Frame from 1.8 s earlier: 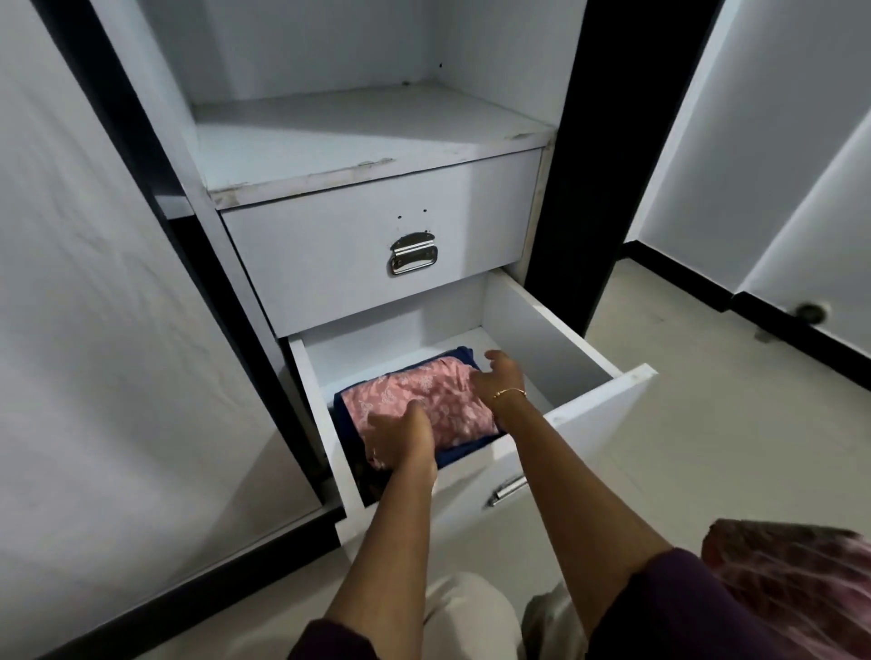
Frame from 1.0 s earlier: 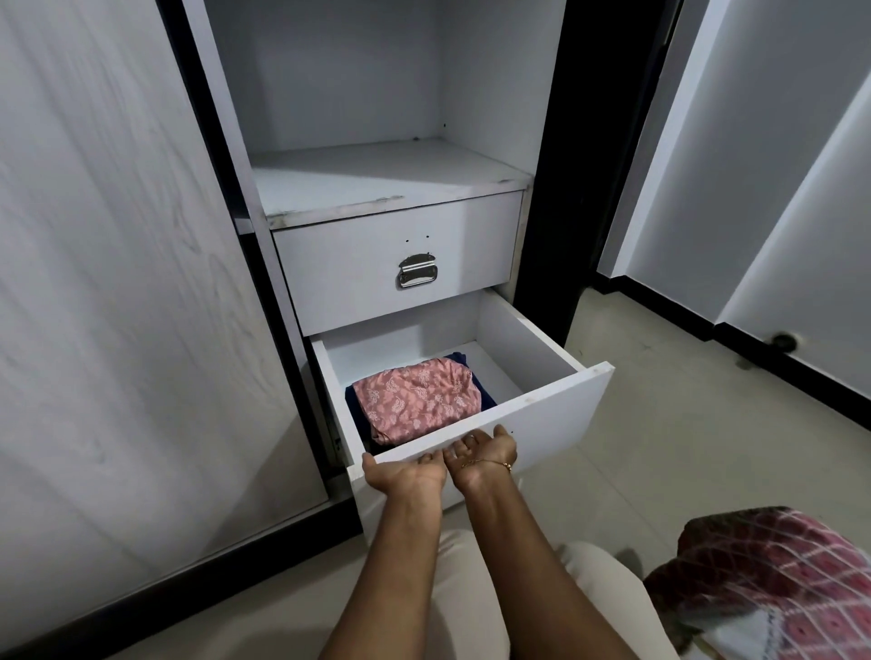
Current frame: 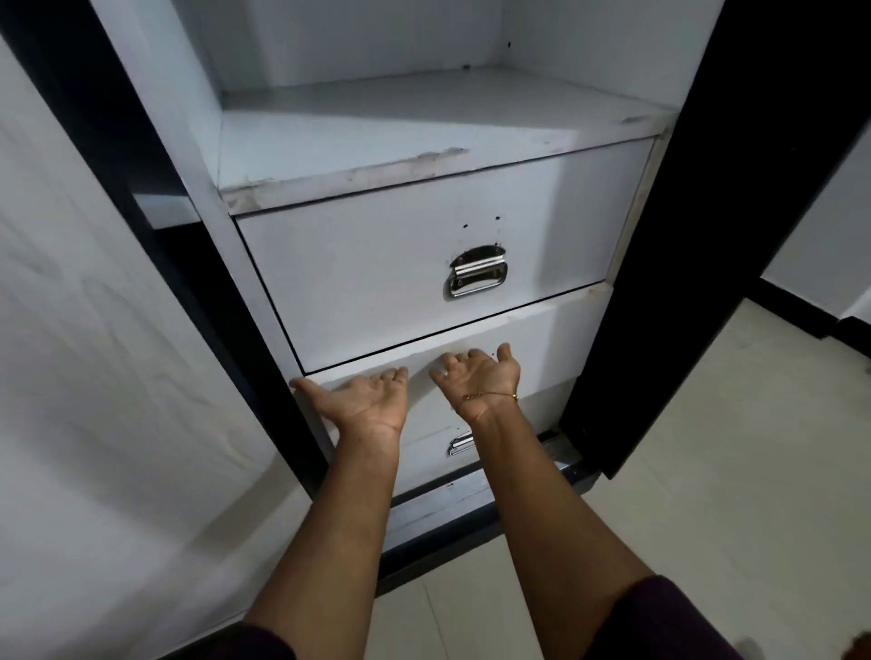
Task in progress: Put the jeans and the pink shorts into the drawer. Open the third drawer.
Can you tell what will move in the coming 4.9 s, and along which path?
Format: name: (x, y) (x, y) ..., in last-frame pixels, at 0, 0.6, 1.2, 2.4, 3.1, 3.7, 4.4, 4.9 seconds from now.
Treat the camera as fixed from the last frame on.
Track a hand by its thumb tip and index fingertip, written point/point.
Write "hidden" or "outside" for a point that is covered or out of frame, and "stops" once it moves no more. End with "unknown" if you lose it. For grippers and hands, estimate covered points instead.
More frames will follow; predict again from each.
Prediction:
white third drawer with metal handle: (456, 442) (456, 442) (456, 442) (460, 438) (468, 457) (543, 573) (563, 603) outside
left hand: (300, 369)/(374, 376) (393, 371)/(405, 379) (469, 417)/(473, 380) (466, 484)/(468, 450) (500, 523)/(489, 477) outside/(557, 619) (564, 643)/(546, 579) (705, 554)/(690, 509)
right hand: (493, 343)/(454, 339) (454, 385)/(442, 392) (475, 425)/(472, 384) (481, 476)/(466, 442) (483, 511)/(478, 477) (569, 593)/(561, 571) (597, 637)/(560, 574) (727, 623)/(695, 520)

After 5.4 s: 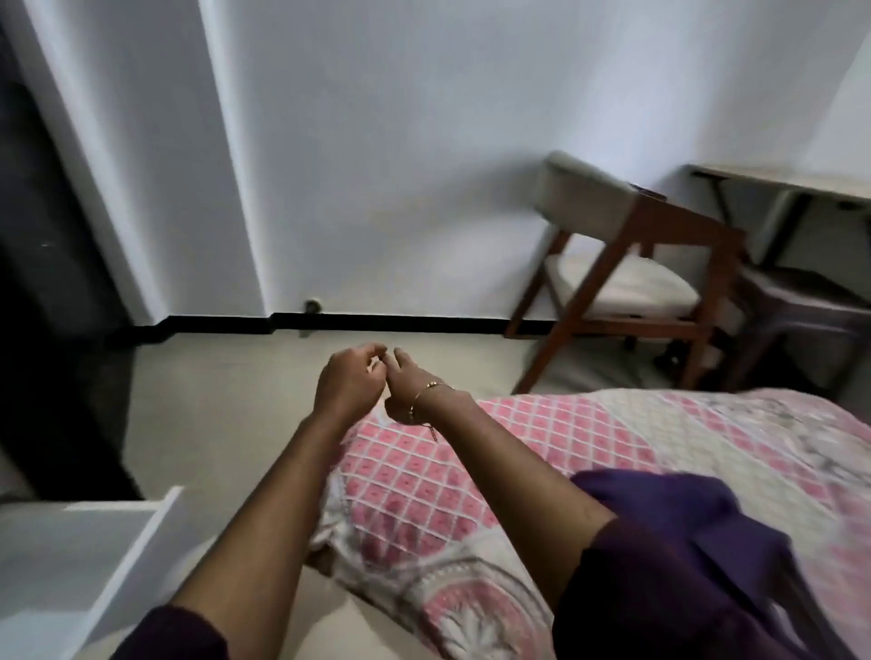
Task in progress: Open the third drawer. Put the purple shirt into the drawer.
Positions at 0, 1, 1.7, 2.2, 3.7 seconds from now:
folded purple shirt: (687, 531) outside (694, 649) (520, 503) outside
left hand: (379, 359)/(383, 345) (652, 521)/(646, 563) (643, 525)/(652, 551) (483, 418)/(510, 428) outside
right hand: (395, 404)/(384, 351) (687, 534)/(712, 564) (653, 496)/(669, 534) (480, 371)/(510, 370) (19, 554)/(23, 575)

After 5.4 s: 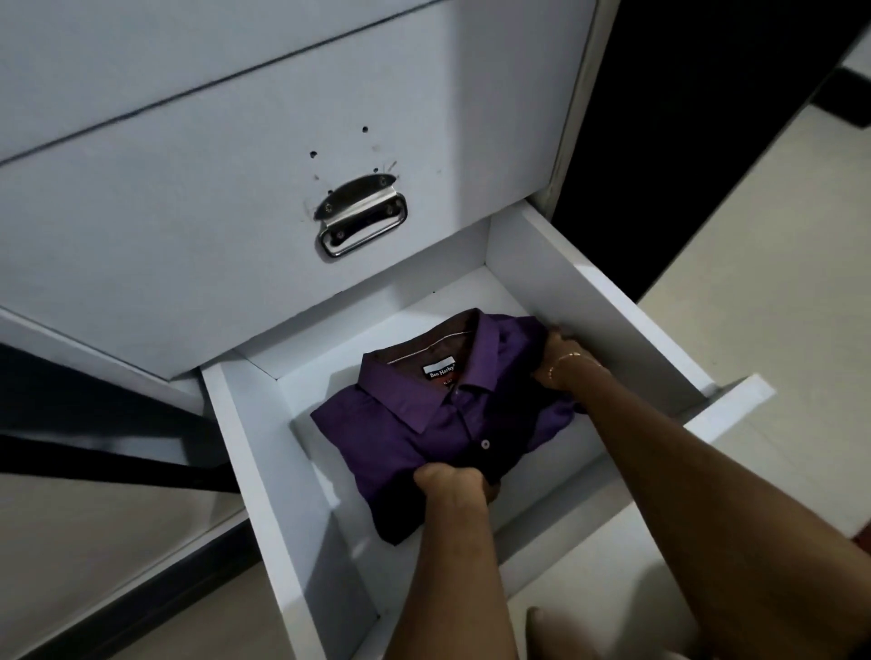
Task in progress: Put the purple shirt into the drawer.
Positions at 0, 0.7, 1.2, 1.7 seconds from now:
white third drawer with metal handle: (585, 524) (508, 472) (458, 438) (385, 331)
folded purple shirt: (442, 415) (457, 443) (457, 443) hidden

